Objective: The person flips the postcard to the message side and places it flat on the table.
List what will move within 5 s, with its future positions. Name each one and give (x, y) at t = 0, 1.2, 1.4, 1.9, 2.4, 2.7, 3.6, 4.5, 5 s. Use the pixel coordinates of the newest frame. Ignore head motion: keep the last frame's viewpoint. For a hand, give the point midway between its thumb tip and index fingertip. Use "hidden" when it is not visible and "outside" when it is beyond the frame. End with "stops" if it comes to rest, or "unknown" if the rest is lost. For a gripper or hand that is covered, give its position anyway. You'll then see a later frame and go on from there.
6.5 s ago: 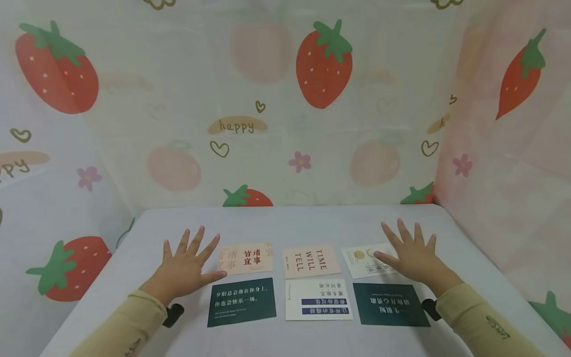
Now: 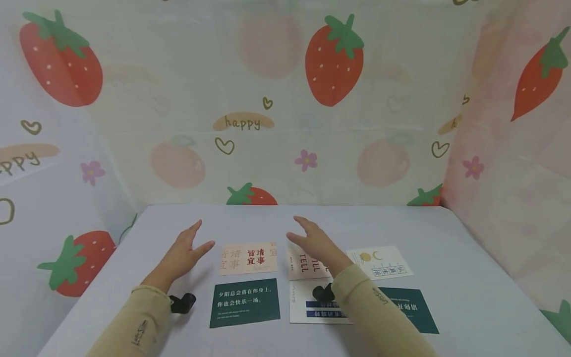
pink postcard with red Chinese characters: (249, 258) (249, 258) (249, 258) (249, 258) (251, 257) (251, 256) (253, 253) (256, 248) (256, 248)
left hand: (211, 227) (220, 239) (221, 241) (226, 242) stops
right hand: (287, 222) (276, 235) (275, 238) (273, 239) (275, 239) (275, 239) (279, 238) stops

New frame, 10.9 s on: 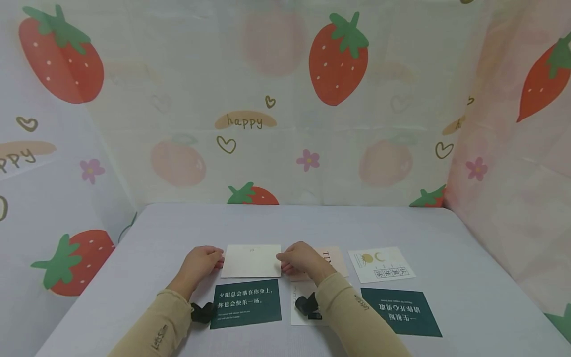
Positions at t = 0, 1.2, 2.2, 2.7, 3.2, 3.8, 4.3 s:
left hand: (223, 247) (227, 245) (252, 241) (264, 242) (275, 245) (284, 249) (284, 250)
right hand: (276, 255) (280, 248) (301, 238) (312, 236) (323, 238) (330, 241) (331, 244)

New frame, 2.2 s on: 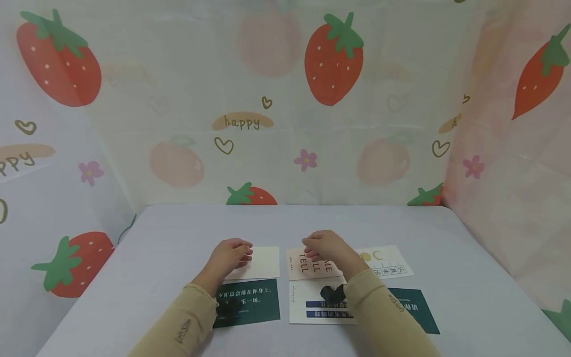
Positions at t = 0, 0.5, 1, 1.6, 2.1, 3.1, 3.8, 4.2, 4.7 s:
left hand: (250, 241) (262, 242) (273, 244) (282, 248) stops
right hand: (299, 238) (310, 235) (321, 237) (328, 241) (329, 243) (332, 242) (332, 244) (333, 250) (333, 252)

